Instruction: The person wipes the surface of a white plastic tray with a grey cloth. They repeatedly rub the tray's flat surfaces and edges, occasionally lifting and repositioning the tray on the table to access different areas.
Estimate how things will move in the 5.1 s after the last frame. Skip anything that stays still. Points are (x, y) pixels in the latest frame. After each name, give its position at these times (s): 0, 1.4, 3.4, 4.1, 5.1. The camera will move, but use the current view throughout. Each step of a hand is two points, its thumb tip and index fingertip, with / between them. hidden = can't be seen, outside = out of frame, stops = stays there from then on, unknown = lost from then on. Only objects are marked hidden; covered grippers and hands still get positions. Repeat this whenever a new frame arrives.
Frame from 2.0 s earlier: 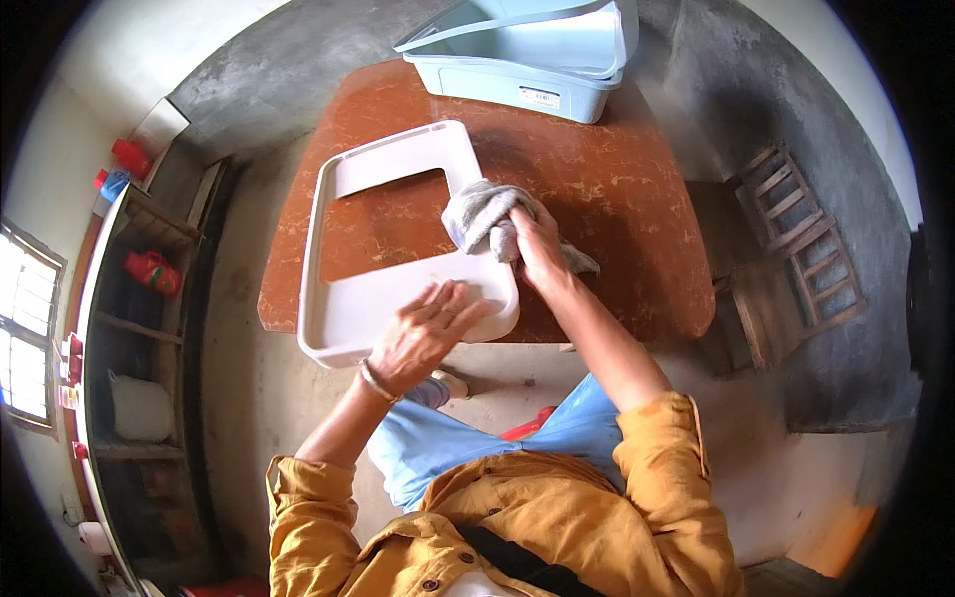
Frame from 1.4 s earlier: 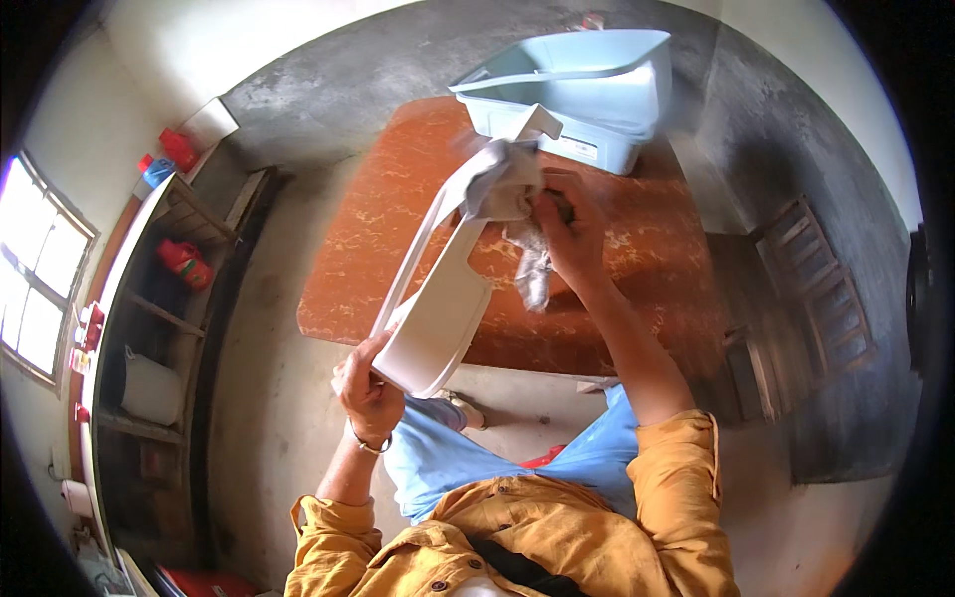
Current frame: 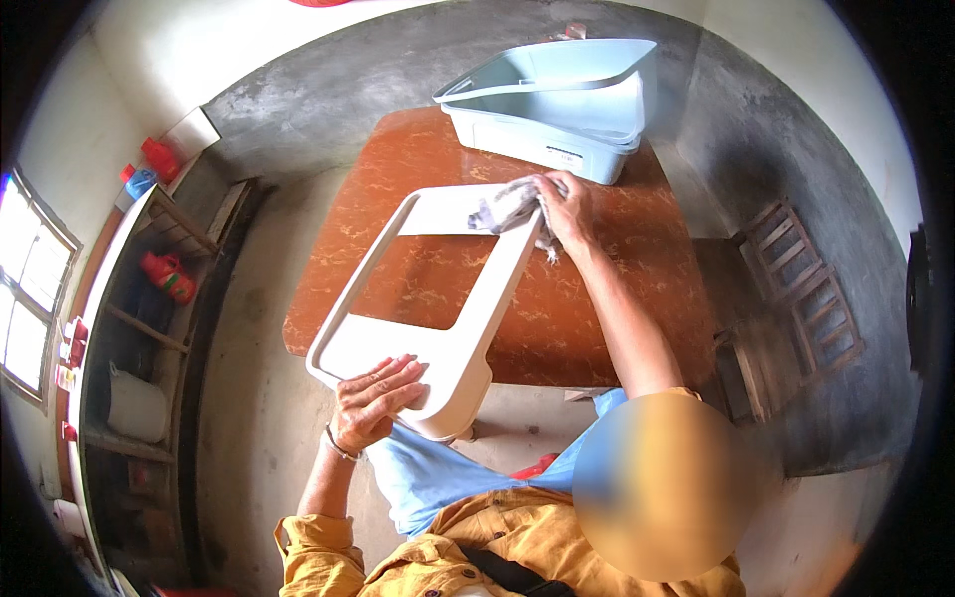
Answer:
white plastic tray with square opening: (425, 298) (449, 269) (479, 276) (485, 282) (497, 279)
grey cloth: (513, 207) (573, 248) (447, 199) (469, 207) (417, 269)
left hand: (402, 387)/(422, 382) (475, 309)/(512, 269) (454, 355)/(435, 292) (460, 354)/(443, 293) (384, 306)/(366, 279)
right hand: (535, 179)/(540, 182) (572, 251)/(585, 225) (450, 205)/(443, 205) (467, 203)/(463, 204) (402, 260)/(399, 245)

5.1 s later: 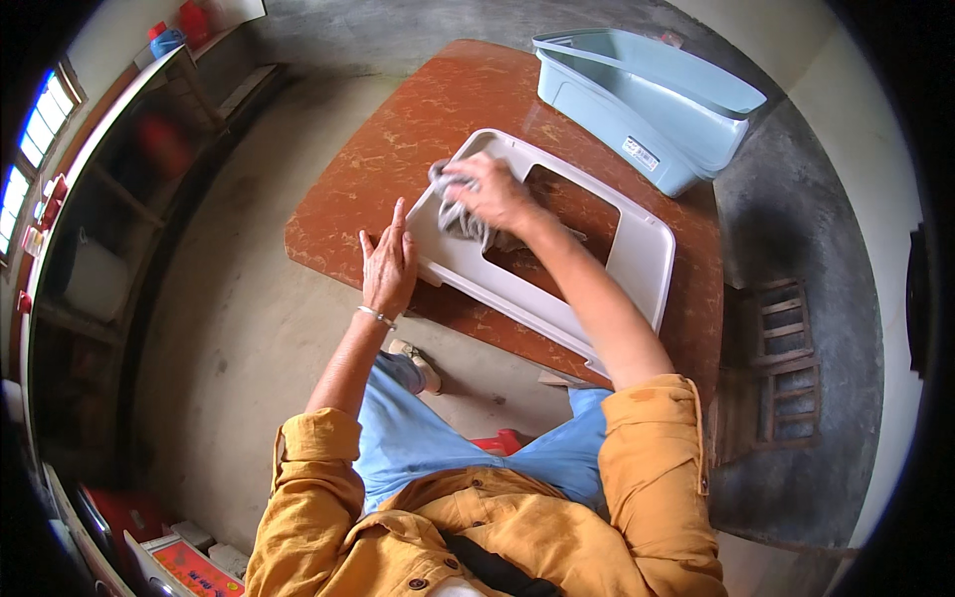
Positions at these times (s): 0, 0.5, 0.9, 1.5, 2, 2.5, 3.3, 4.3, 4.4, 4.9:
white plastic tray with square opening: (543, 246) (535, 249) (540, 245) (547, 234) (541, 239) (539, 237) (544, 230) (476, 79) (438, 98) (490, 224)
grey cloth: (460, 206) (525, 207) (490, 166) (457, 240) (587, 273) (507, 308) (590, 315) (671, 328) (668, 326) (678, 326)
left hand: (410, 236)/(398, 200) (401, 241)/(390, 208) (411, 241)/(398, 218) (455, 290)/(401, 202) (448, 283)/(432, 233) (441, 283)/(429, 240) (516, 299)/(518, 280) (399, 153)/(399, 143) (347, 118)/(354, 123) (414, 240)/(419, 251)
right hand: (448, 192)/(447, 174) (510, 174)/(501, 166) (482, 158)/(474, 151) (446, 266)/(433, 262) (600, 312)/(584, 325) (505, 324)/(496, 322) (585, 327)/(578, 313) (704, 320)/(704, 310) (696, 320)/(699, 310) (723, 333)/(720, 321)

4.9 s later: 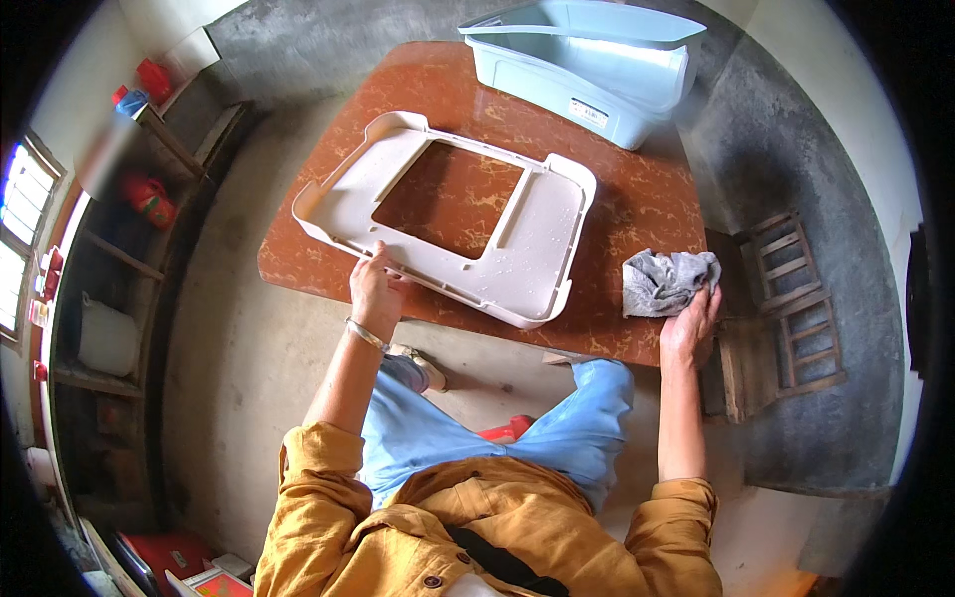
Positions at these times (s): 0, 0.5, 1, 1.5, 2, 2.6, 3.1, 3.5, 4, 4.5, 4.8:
white plastic tray with square opening: (448, 212) (475, 210) (477, 210) (482, 209) (482, 208) (485, 209) stops
grey cloth: (666, 282) (608, 204) (578, 257) (579, 200) (571, 259) (596, 219) (600, 217) (582, 295) (598, 291) (589, 171) (621, 221)
left hand: (377, 240)/(384, 250) (474, 287)/(466, 271) (490, 298)/(485, 286) (512, 298)/(511, 257) (511, 300)/(507, 260) (511, 299)/(509, 260) (511, 297)/(510, 256) (511, 298)/(508, 258) (511, 297)/(510, 258) (509, 302)/(509, 263) (510, 305)/(512, 266)
right hand: (713, 281)/(711, 270) (616, 211)/(613, 191) (598, 256)/(578, 263) (587, 189)/(571, 184) (574, 267)/(562, 255) (586, 190)/(594, 190) (585, 184)/(598, 186) (588, 286)/(591, 283) (600, 297)/(602, 299) (605, 173)/(601, 174) (608, 191)/(612, 182)

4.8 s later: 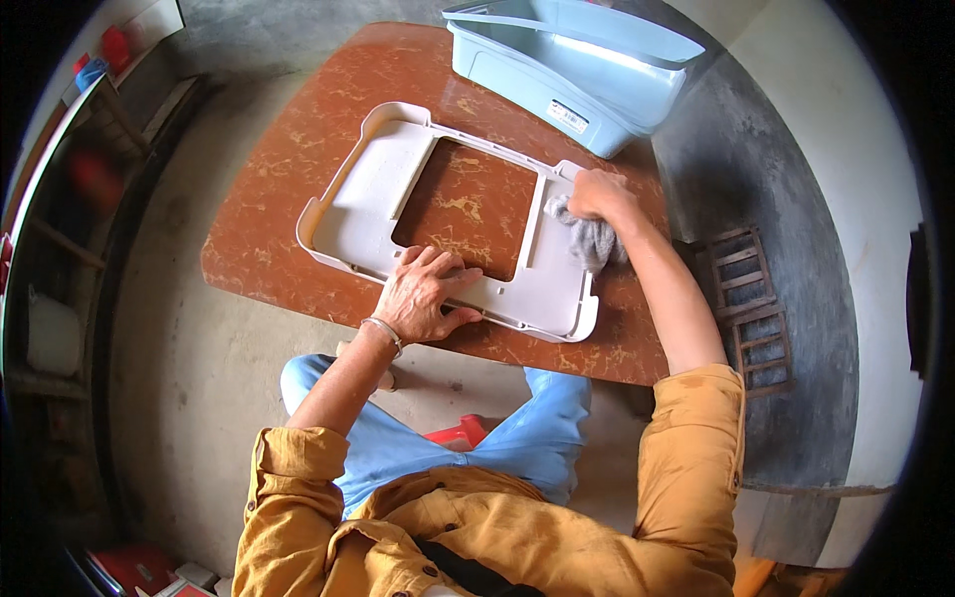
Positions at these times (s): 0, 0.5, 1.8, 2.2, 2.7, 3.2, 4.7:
white plastic tray with square opening: (455, 218) (459, 226) (470, 226) (477, 220) (479, 234) (475, 228) (491, 229)
grey cloth: (589, 230) (468, 153) (391, 201) (388, 243) (426, 185) (420, 179) (392, 262)
left hand: (475, 316)/(479, 274) (479, 322)/(485, 281) (339, 259)/(332, 215) (347, 270)/(340, 218) (348, 273)/(346, 221) (346, 273)/(344, 221) (387, 292)/(344, 215)
right hand: (579, 199)/(582, 189) (458, 147)/(454, 136) (403, 162)/(409, 160) (373, 234)/(372, 212) (420, 150)/(424, 140) (419, 146)/(431, 139) (379, 236)/(384, 228)

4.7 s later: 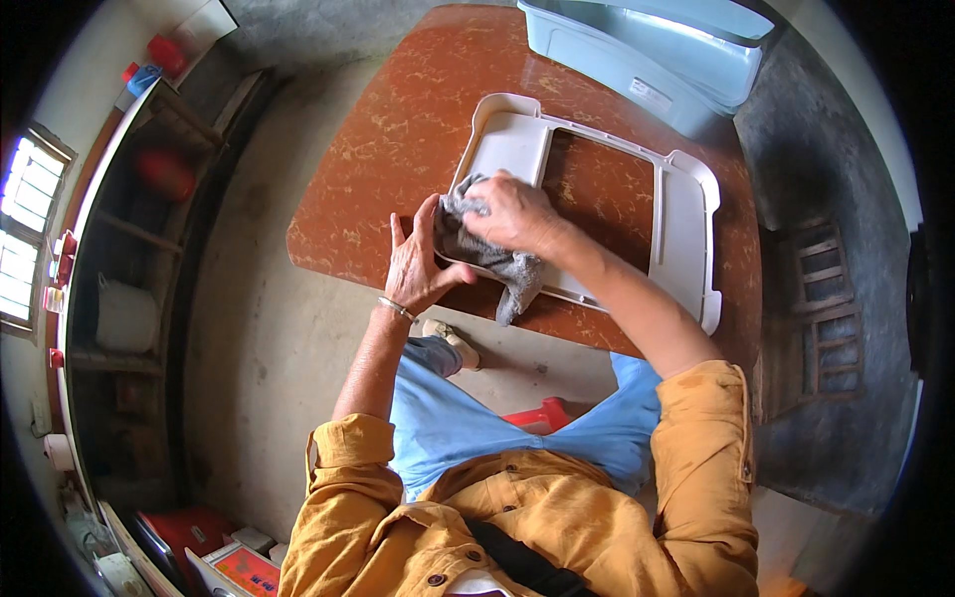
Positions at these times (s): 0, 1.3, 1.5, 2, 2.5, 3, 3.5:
grey cloth: (485, 242) (507, 252) (537, 272) (520, 262) (649, 295) (675, 312) (676, 291)
left hand: (481, 273)/(434, 195) (469, 276)/(457, 253) (468, 276)/(445, 266) (470, 274)/(447, 262) (460, 274)/(436, 264) (455, 272)/(431, 262) (452, 262)/(441, 242)
right hand: (471, 216)/(476, 207) (511, 283)/(501, 259) (562, 283)/(541, 283) (529, 311)/(522, 277) (667, 287)/(660, 274) (674, 325)/(680, 322) (675, 300)/(682, 300)

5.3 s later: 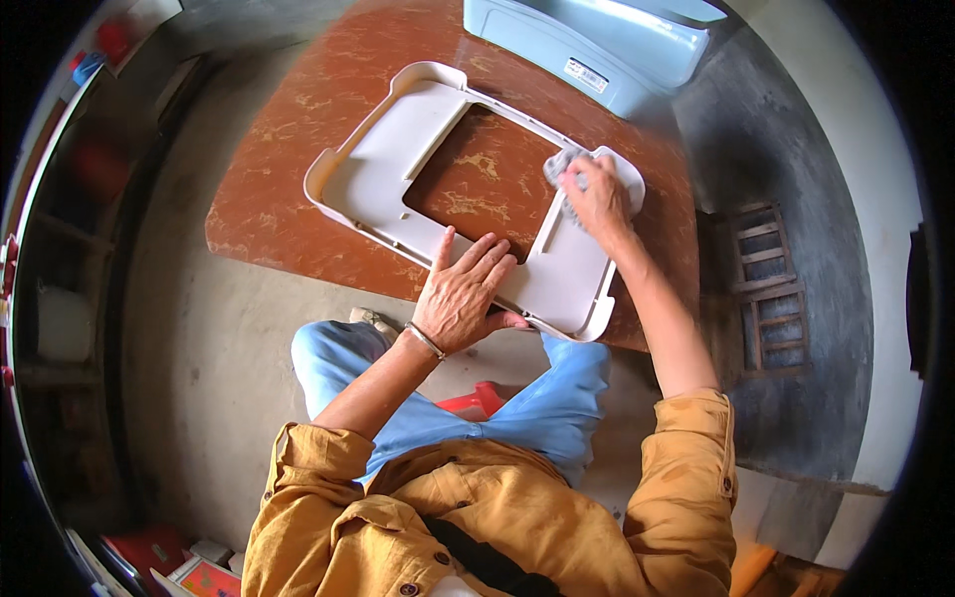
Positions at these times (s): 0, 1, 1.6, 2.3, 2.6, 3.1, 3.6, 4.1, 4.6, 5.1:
grey cloth: (570, 176) (494, 152) (473, 143) (455, 167) (465, 175) (416, 217) (553, 251) (557, 253) (658, 269) (624, 221)
left hand: (525, 325)/(511, 256) (459, 294)/(460, 253) (456, 293)/(464, 255) (454, 292)/(460, 255) (453, 294)/(460, 256) (452, 287)/(441, 248) (501, 316)/(495, 249) (515, 323)/(501, 257) (476, 310)/(503, 274) (466, 320)/(501, 281)
right hand: (560, 179)/(570, 175) (464, 105)/(470, 104) (443, 111)/(448, 110) (410, 157)/(413, 153) (429, 126)/(436, 123) (410, 222)/(417, 217) (562, 288)/(562, 270) (558, 281)/(557, 273) (678, 249)/(677, 247) (611, 223)/(615, 217)

